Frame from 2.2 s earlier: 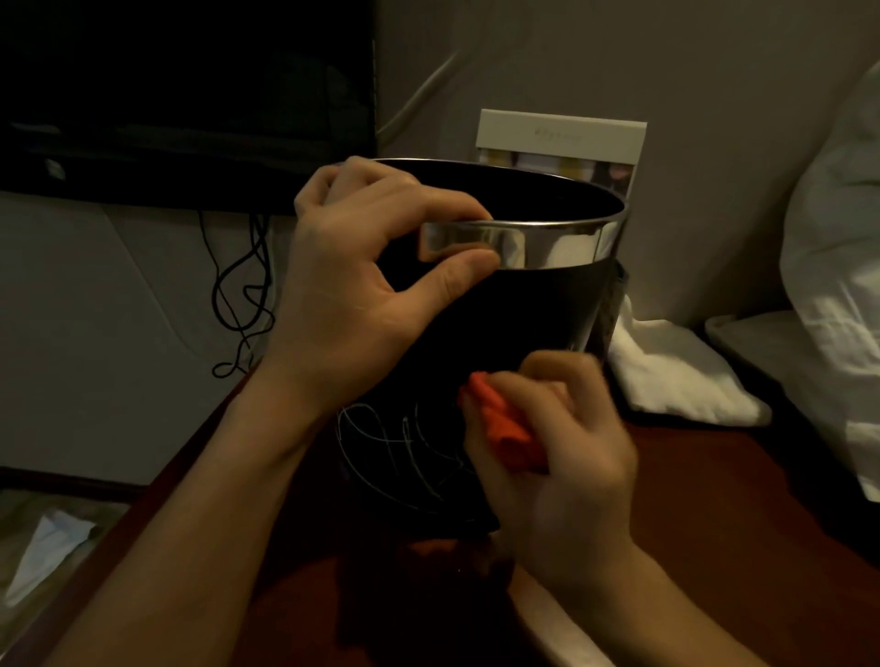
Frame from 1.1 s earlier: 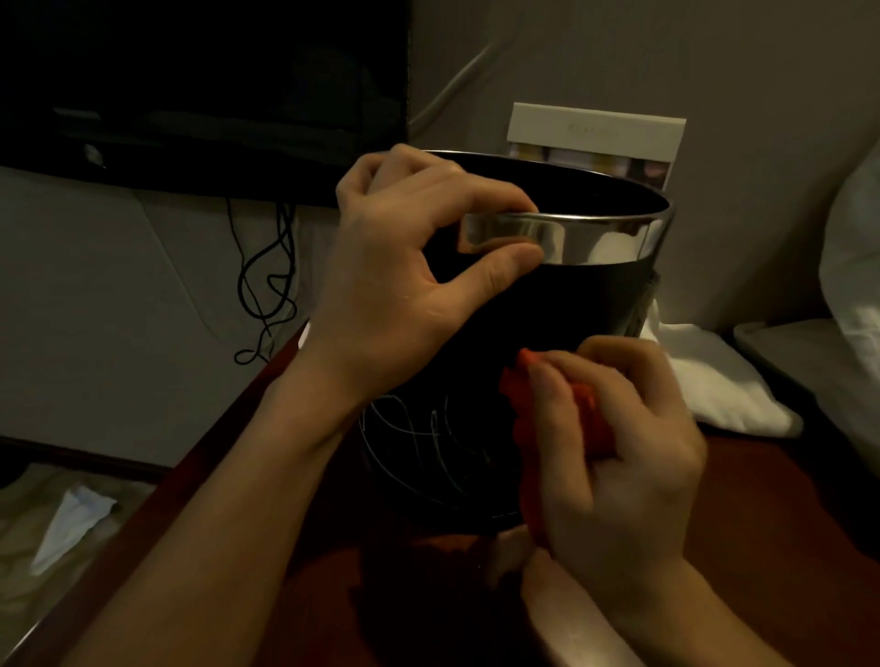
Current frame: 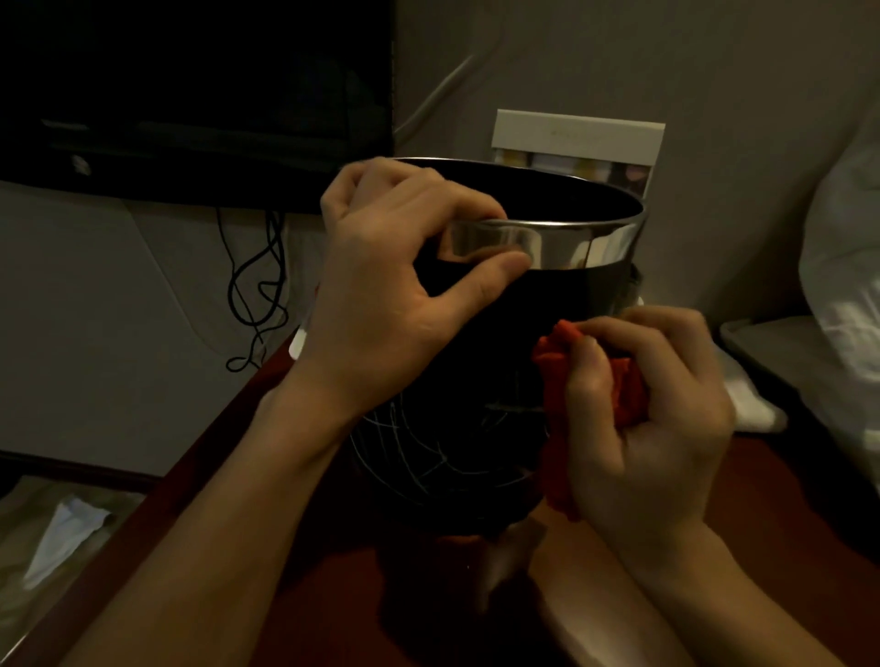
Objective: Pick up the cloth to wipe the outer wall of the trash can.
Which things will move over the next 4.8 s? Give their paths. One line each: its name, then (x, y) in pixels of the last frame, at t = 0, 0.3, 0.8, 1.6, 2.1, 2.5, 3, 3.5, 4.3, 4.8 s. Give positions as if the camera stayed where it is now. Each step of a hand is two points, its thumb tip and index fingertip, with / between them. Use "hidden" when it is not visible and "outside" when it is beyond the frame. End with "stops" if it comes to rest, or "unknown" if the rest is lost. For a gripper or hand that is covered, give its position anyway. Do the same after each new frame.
black trash can with silver rim: (470, 344) (467, 343) (467, 344) (467, 344) (458, 343) (464, 345) (453, 345) (447, 344) stops
red cloth: (579, 400) (554, 416) (579, 401) (585, 401) (615, 391) (579, 410) (556, 429) (561, 436) (563, 417) (566, 420)
left hand: (526, 248)/(507, 219) (520, 249)/(498, 219) (517, 246)/(494, 216) (514, 246)/(492, 216) (480, 234)/(473, 208) (507, 249)/(514, 213) (489, 241)/(494, 205) stops
right hand: (595, 336)/(578, 327) (536, 367)/(530, 353) (575, 346)/(569, 332) (566, 350)/(569, 344) (601, 331)/(614, 321) (542, 367)/(566, 343) (519, 372)/(536, 372) (583, 334)/(571, 310) (516, 370)/(559, 341) (547, 350)/(570, 338)

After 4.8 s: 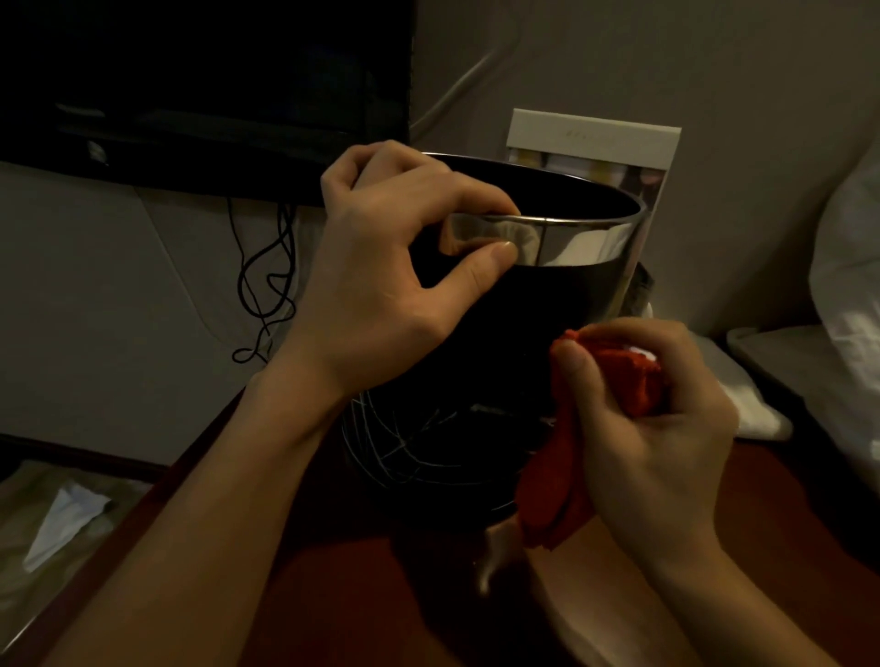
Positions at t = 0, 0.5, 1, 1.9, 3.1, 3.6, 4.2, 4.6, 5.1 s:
black trash can with silver rim: (465, 340) (467, 340) (465, 342) (463, 338) (463, 338) (479, 339) (481, 338) (481, 340) (489, 337)
red cloth: (582, 418) (586, 404) (564, 413) (581, 410) (539, 429) (602, 404) (630, 385) (590, 407) (585, 413)
left hand: (512, 241)/(515, 207) (521, 245)/(522, 210) (501, 233)/(498, 203) (514, 226)/(514, 200) (516, 219)/(513, 199) (564, 227)/(555, 211) (516, 221)/(510, 210) (509, 217)/(500, 205) (564, 237)/(554, 227)
right hand: (564, 349)/(588, 338) (557, 342)/(579, 325) (525, 367)/(543, 349) (548, 357)/(560, 346) (505, 385)/(514, 368) (570, 342)/(587, 328) (605, 326)/(619, 310) (553, 363)/(565, 343) (550, 371)/(562, 353)

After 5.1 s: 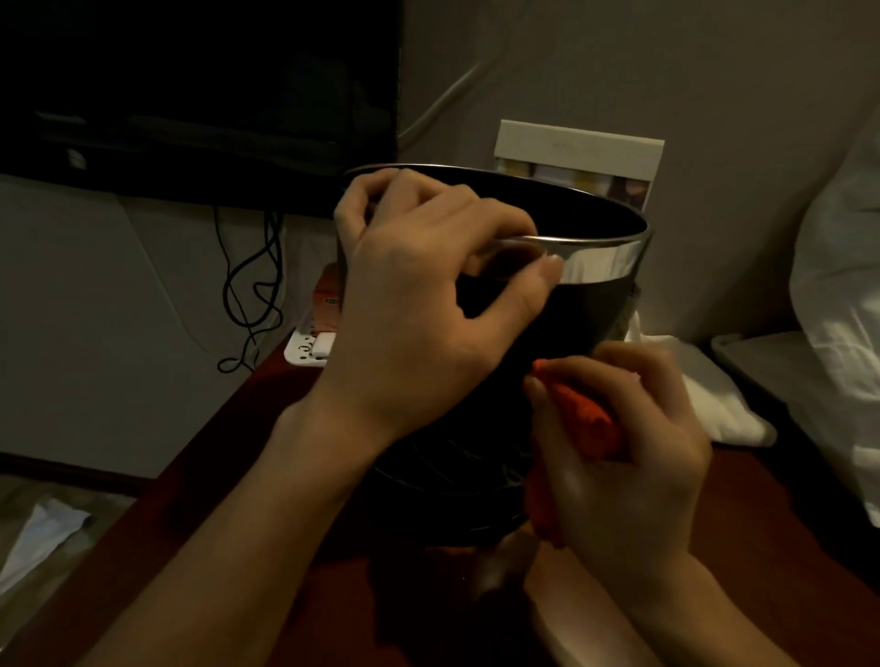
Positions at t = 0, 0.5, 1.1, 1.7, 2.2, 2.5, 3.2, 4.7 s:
black trash can with silver rim: (476, 352) (473, 353) (472, 352) (473, 353) (474, 353) (477, 353) (478, 356) (571, 342)
red cloth: (573, 426) (547, 442) (597, 418) (553, 441) (603, 406) (561, 432) (538, 444) (638, 414)
left hand: (550, 252)/(540, 241) (507, 239)/(491, 222) (550, 246)/(535, 244) (505, 239)/(490, 221) (501, 224)/(488, 223) (561, 251)/(550, 234) (523, 249)/(508, 226) (601, 255)/(592, 215)
right hand: (538, 384)/(550, 365) (512, 400)/(524, 380) (568, 365)/(574, 350) (521, 401)/(531, 379) (574, 355)/(587, 337) (531, 389)/(536, 371) (511, 406)/(520, 381) (604, 371)/(622, 353)

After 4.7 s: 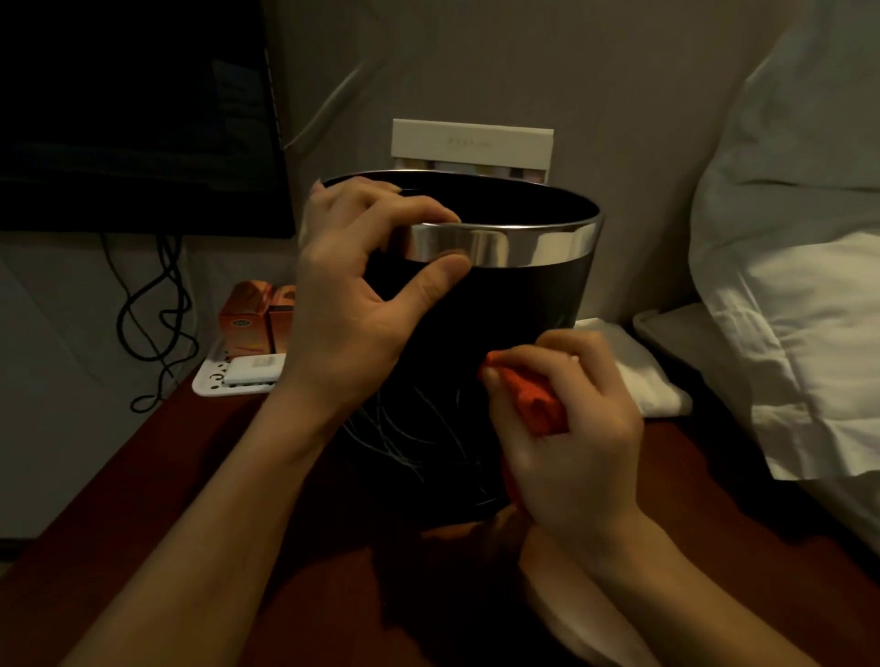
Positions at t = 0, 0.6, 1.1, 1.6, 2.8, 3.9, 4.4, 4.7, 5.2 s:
black trash can with silver rim: (445, 344) (432, 344) (431, 345) (429, 346) stops
red cloth: (529, 407) (485, 434) (583, 384) (547, 395) (513, 415) (521, 421) (456, 450) (470, 439) (459, 439)
left hand: (462, 251)/(447, 210) (452, 238)/(440, 211) (482, 248)/(466, 221) (454, 239)/(440, 216) (449, 237)/(434, 218) (449, 231)/(435, 216) (446, 232)/(427, 220) (459, 230)/(440, 218) (469, 231)/(449, 222)
right hand: (493, 368)/(511, 347) (462, 397)/(473, 375) (572, 323)/(579, 314) (516, 349)/(532, 334) (479, 379)/(492, 358) (488, 386)/(502, 371) (437, 421)/(445, 394) (444, 410)/(452, 385) (435, 420)/(443, 388)

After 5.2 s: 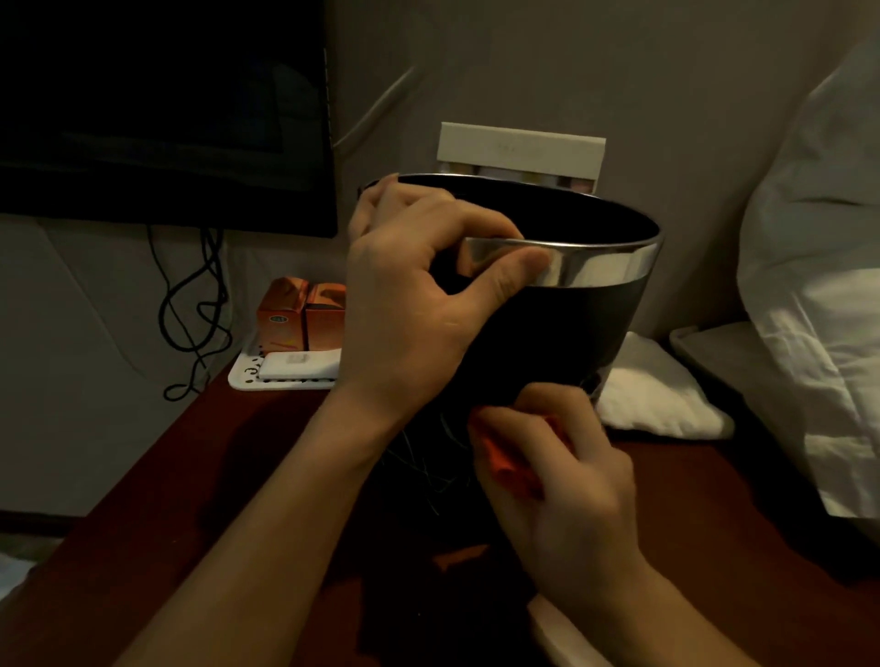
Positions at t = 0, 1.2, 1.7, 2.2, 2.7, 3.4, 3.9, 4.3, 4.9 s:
black trash can with silver rim: (487, 358) (501, 358) (498, 358) (503, 358) (498, 358) (507, 364) (504, 364) stops
red cloth: (509, 454) (630, 407) (618, 407) (607, 401) (603, 417) (649, 397) (598, 409) (570, 423) (545, 445)
left hand: (544, 242)/(523, 232) (542, 261)/(517, 234) (542, 261)/(517, 234) (546, 259)/(518, 230) (543, 257)/(512, 236) (537, 244)/(516, 237) (533, 243)/(508, 235) (528, 240)/(506, 237) (513, 237)/(490, 230)
right hand: (485, 432)/(493, 400) (610, 351)/(624, 343) (582, 367)/(599, 348) (575, 355)/(588, 342) (578, 375)/(585, 363) (624, 338)/(642, 329) (566, 372)/(582, 352) (543, 389)/(556, 366) (531, 413)/(542, 386)

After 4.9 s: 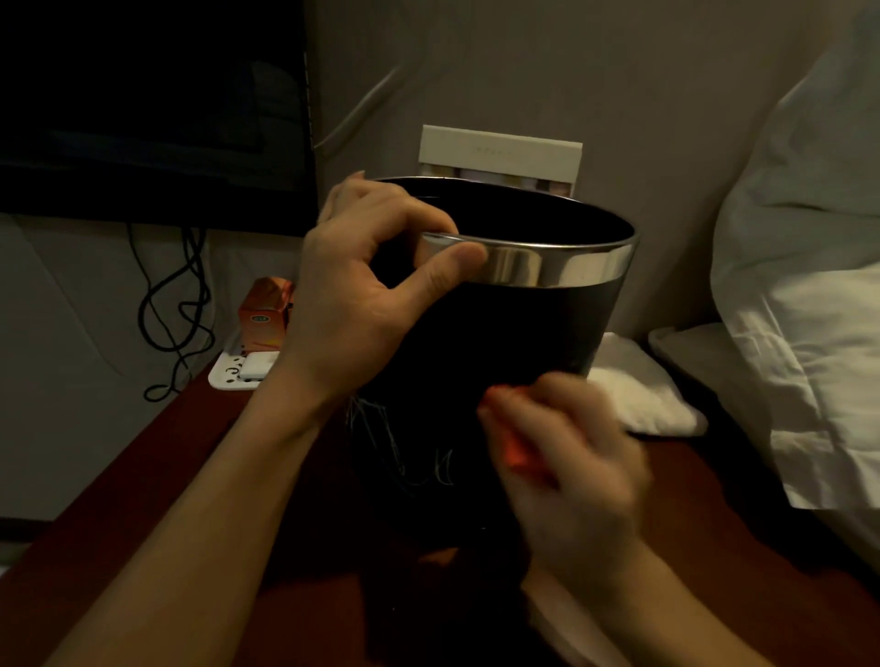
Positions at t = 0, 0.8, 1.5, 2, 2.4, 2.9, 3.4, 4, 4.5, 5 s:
red cloth: (516, 440) (577, 429) (545, 439) (471, 464) (582, 406) (603, 381) (583, 414) (493, 464) (588, 427) (535, 437)
left hand: (479, 237)/(458, 229) (499, 255)/(485, 235) (483, 240)/(463, 232) (482, 240)/(461, 231) (452, 223)/(442, 228) (499, 248)/(487, 234) (493, 248)/(478, 235) (490, 242)/(471, 232) (541, 268)/(528, 237) (491, 246)/(477, 230)
right hand: (502, 408)/(513, 382) (619, 355)/(591, 342) (523, 385)/(530, 381) (445, 432)/(456, 418) (594, 330)/(602, 328) (612, 299)/(620, 303) (555, 371)/(572, 364) (461, 437)/(476, 427) (584, 355)/(594, 363) (505, 400)/(515, 390)

